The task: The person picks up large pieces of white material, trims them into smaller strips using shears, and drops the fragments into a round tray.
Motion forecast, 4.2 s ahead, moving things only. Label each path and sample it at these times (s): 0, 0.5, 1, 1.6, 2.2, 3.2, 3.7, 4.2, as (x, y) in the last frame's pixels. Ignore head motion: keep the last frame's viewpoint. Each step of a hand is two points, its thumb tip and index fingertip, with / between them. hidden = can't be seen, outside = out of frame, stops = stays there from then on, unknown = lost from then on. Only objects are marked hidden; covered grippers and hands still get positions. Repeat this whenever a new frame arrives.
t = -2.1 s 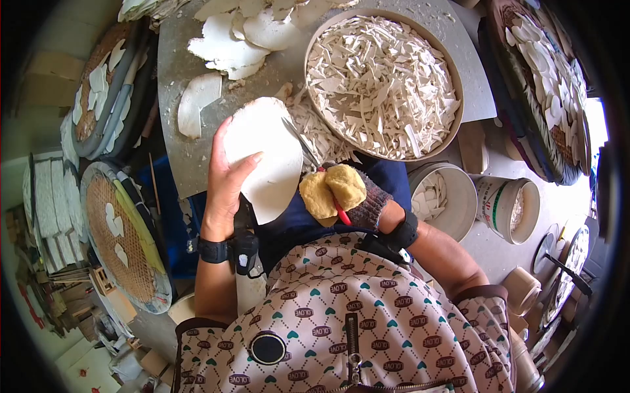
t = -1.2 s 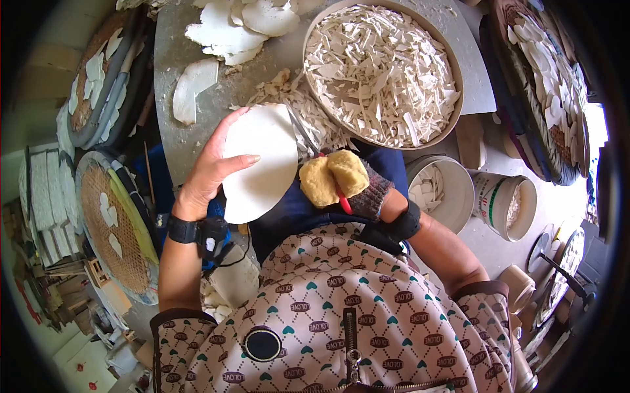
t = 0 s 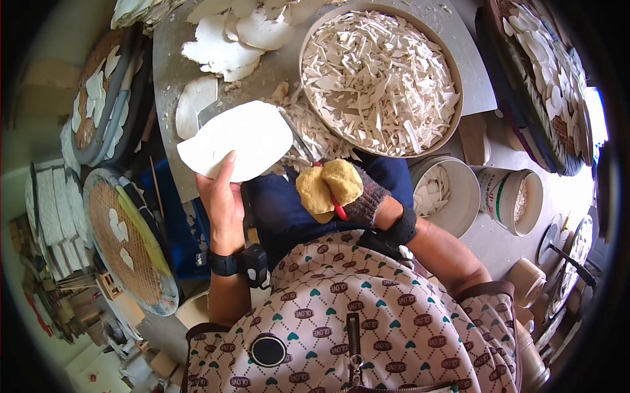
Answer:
shears with padded red handles: (319, 167) (310, 191) (325, 172) (325, 176) (329, 177) (327, 184) (319, 188) (321, 192)
oval white slice: (239, 141) (265, 144) (266, 138) (93, 94) stops
large jagged white sheet: hidden hidden hidden hidden outside (221, 51) (224, 52) (218, 54)
left hand: (233, 154)/(215, 138) (252, 153)/(242, 133) (235, 148)/(222, 127) (66, 104)/(68, 96) outside (219, 119)/(218, 98) (239, 95)/(204, 60) (203, 90)/(196, 67)
right hand: (318, 197)/(307, 180) (313, 206)/(309, 196) (327, 197)/(314, 193) (328, 192)/(321, 189) (334, 189)/(321, 186) (331, 207)/(324, 197) (329, 218)/(319, 199) (332, 222)/(323, 202)

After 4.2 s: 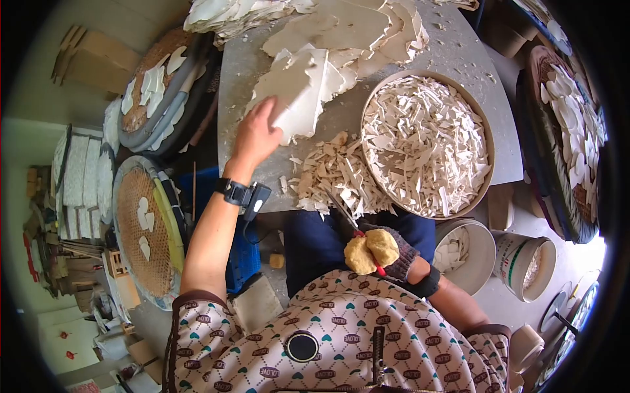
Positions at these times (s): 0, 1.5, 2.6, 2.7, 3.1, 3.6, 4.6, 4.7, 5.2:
shears with padded red handles: (359, 236) (367, 232) (343, 215) (343, 214) (344, 216) (344, 212) (349, 223) (350, 223) (352, 212)
large jagged white sheet: (293, 93) (302, 139) (331, 148) (331, 148) (331, 148) (339, 152) (341, 141) stops
small white cut piece: hidden hidden hidden hidden hidden hidden (310, 206) (308, 206) (293, 179)
left hand: (274, 123)/(271, 99) (272, 137)/(274, 140) (297, 181)/(285, 159) (298, 180)/(287, 159) (295, 182)/(287, 164) (297, 183)/(292, 164) (305, 198)/(311, 177) (306, 198)/(314, 178) (268, 202)/(276, 193)
right hand: (363, 263)/(358, 245) (371, 246)/(361, 235) (341, 238)/(330, 227) (339, 239)/(329, 228) (348, 230)/(336, 227) (340, 234)/(331, 226) (352, 241)/(340, 234) (349, 244)/(341, 237) (364, 228)/(350, 218)

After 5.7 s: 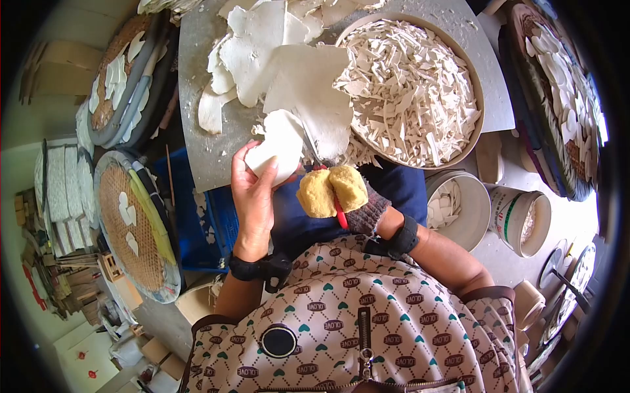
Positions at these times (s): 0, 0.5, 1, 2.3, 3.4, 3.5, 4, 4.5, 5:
shears with padded red handles: (321, 169) (328, 173) (330, 172) (332, 185) (333, 176) (334, 172) (346, 191) (353, 207) (381, 188)
small white cut piece: (278, 145) (279, 148) (281, 151) (268, 130) (249, 123) (263, 137) (282, 161) (328, 145) hidden
left hand: (275, 159)/(259, 142) (274, 159)/(264, 141) (273, 159)/(268, 140) (267, 135)/(263, 112) (250, 133)/(238, 117) (257, 138)/(243, 117) (270, 160)/(267, 127) (338, 134)/(342, 124) (265, 81)/(260, 76)
right hand: (334, 184)/(314, 174) (340, 184)/(320, 176) (324, 207)/(315, 185) (340, 198)/(329, 196) (334, 200)/(323, 188) (336, 200)/(323, 191) (341, 199)/(326, 196) (344, 219)/(339, 211) (387, 206)/(375, 196)

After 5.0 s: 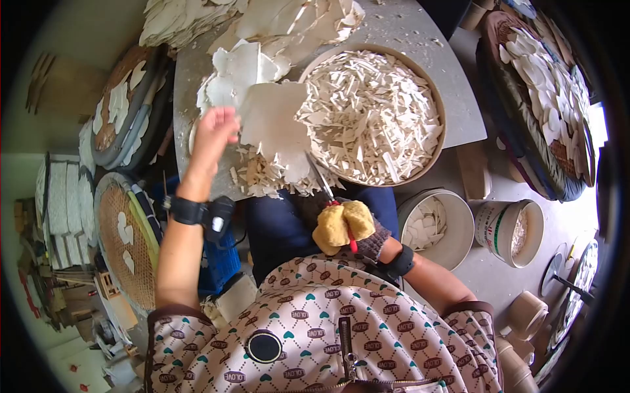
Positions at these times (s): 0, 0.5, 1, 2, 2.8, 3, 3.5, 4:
shears with padded red handles: (334, 204) (329, 201) (321, 199) (311, 216) (293, 230) (282, 231) (273, 233) (254, 251)
large jagged white sheet: (276, 123) (242, 118) (200, 121) (207, 181) (182, 214) (192, 212) (167, 212) (187, 296)
left hand: (236, 117)/(234, 112) (212, 130)/(216, 123) (181, 151)/(178, 136) (179, 205)/(179, 192) (172, 239)/(174, 239) (173, 237)/(172, 230) (157, 233)/(150, 219) (191, 314)/(188, 309)
right hand: (341, 220)/(329, 212) (339, 222)/(326, 208) (328, 218)/(319, 212) (322, 232)/(309, 223) (300, 256)/(287, 241) (292, 258)/(278, 239) (282, 247)/(271, 238) (262, 263)/(259, 265)

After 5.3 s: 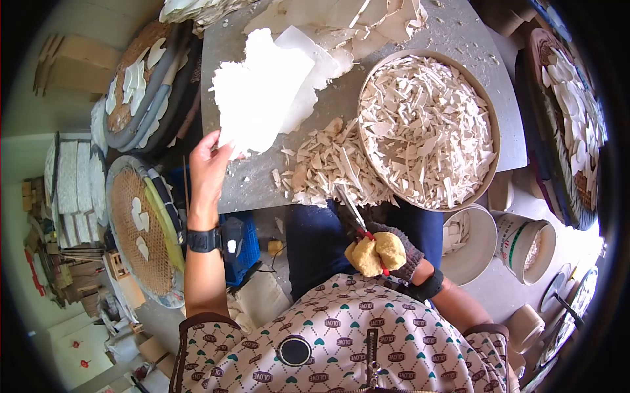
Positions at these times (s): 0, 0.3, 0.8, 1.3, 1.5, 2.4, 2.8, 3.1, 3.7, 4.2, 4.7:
shears with padded red handles: (368, 237) (370, 235) (374, 239) (384, 240) (386, 240) (378, 245) (380, 245) (381, 243) (383, 245) (364, 250) (366, 251)
ragged white sheet with a blemish: (258, 93) (257, 117) (292, 108) (369, 160) (364, 162) (286, 131) (281, 134) (223, 111) (216, 137) (235, 292) (218, 323)
left hand: (233, 141)/(234, 133) (214, 159)/(220, 148) (234, 163)/(237, 140) (313, 187)/(327, 185) (314, 187)/(330, 185) (252, 178)/(261, 178) (240, 183)/(243, 160) (184, 146)/(176, 133) (172, 177)/(172, 161) (236, 322)/(234, 316) (231, 300)/(230, 300)
right hand: (367, 259)/(361, 241) (369, 252)/(363, 238) (371, 261)/(365, 244) (379, 263)/(377, 244) (382, 266)/(380, 246) (381, 251)/(373, 247) (379, 258)/(373, 248) (389, 241)/(376, 242) (389, 244)/(379, 244) (383, 242)/(367, 248) (378, 244)/(365, 248)

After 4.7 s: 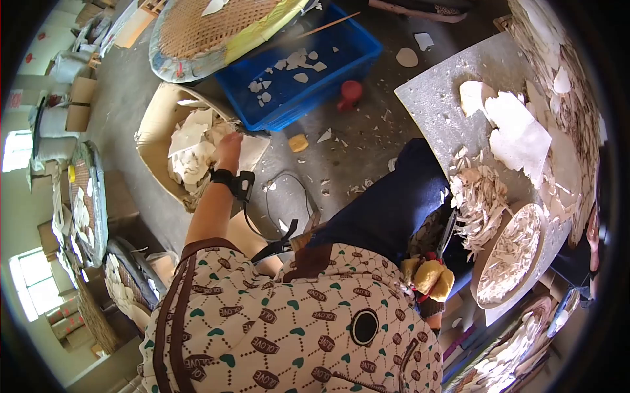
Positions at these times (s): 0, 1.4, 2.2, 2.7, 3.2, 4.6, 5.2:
shears with padded red handles: (432, 260) (437, 262) (455, 273) (457, 273) (455, 266) (495, 229) (513, 208)
brown-edged white sheet piece: hidden (588, 198) (582, 200) (581, 188) (526, 167) (548, 204) (545, 199)
left hand: (239, 137)/(234, 134) (470, 101)/(470, 89) (564, 178)/(580, 184) (589, 159)/(588, 152) (519, 136)/(514, 122) (526, 180)/(531, 155) (529, 163)/(530, 145)
right hand: (446, 267)/(435, 258) (421, 276)/(432, 264) (447, 283)/(453, 271) (453, 281)/(454, 269) (444, 279)/(451, 264) (495, 240)/(497, 227) (497, 224)/(508, 203)

